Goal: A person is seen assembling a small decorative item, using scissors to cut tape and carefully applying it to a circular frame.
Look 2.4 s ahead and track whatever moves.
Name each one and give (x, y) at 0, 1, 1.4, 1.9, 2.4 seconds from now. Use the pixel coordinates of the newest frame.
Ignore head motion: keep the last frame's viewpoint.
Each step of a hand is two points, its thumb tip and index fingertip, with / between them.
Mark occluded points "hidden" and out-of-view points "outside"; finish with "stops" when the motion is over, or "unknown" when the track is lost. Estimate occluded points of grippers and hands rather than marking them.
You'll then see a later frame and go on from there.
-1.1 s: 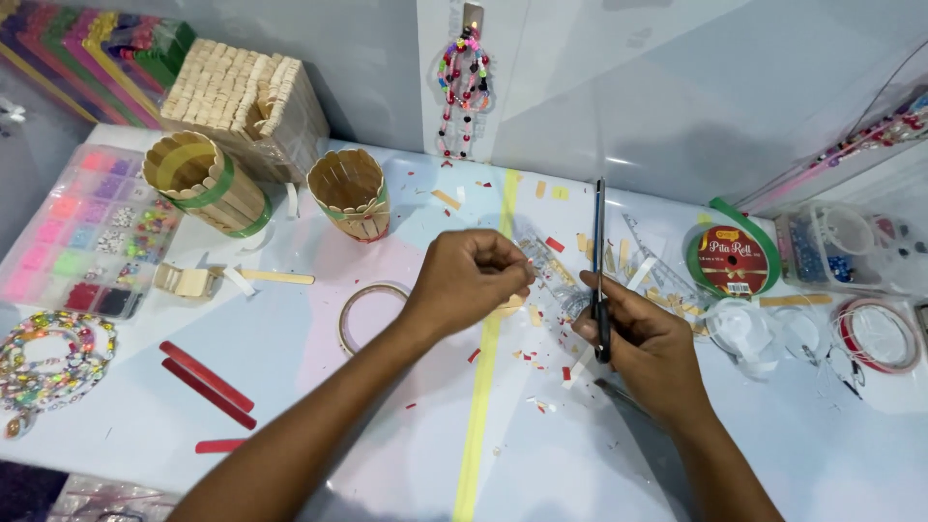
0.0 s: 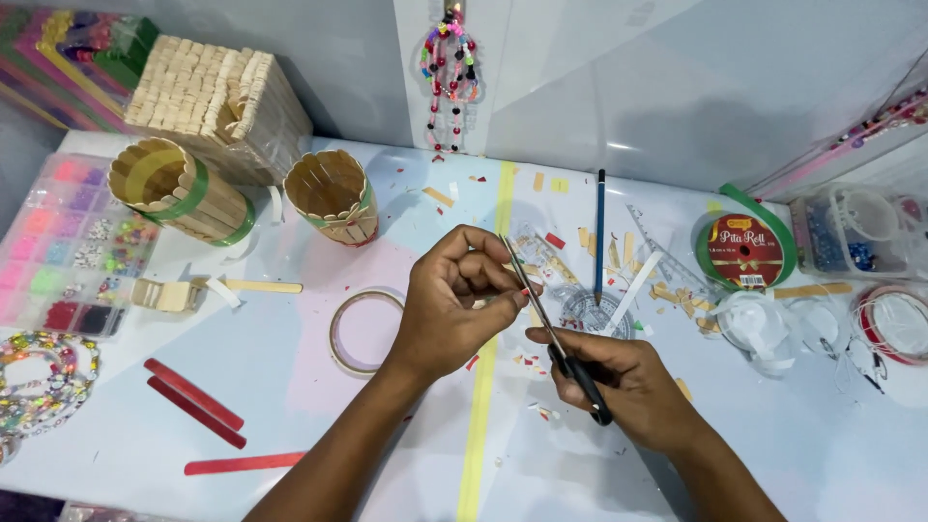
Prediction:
small red craft stick piece: (525, 293) (521, 295) (529, 286) (534, 288) (534, 277)
left hand: (523, 294)/(506, 264) (521, 296)/(500, 272) (510, 286)/(511, 277) (530, 286)/(532, 286) (528, 275)/(533, 274)

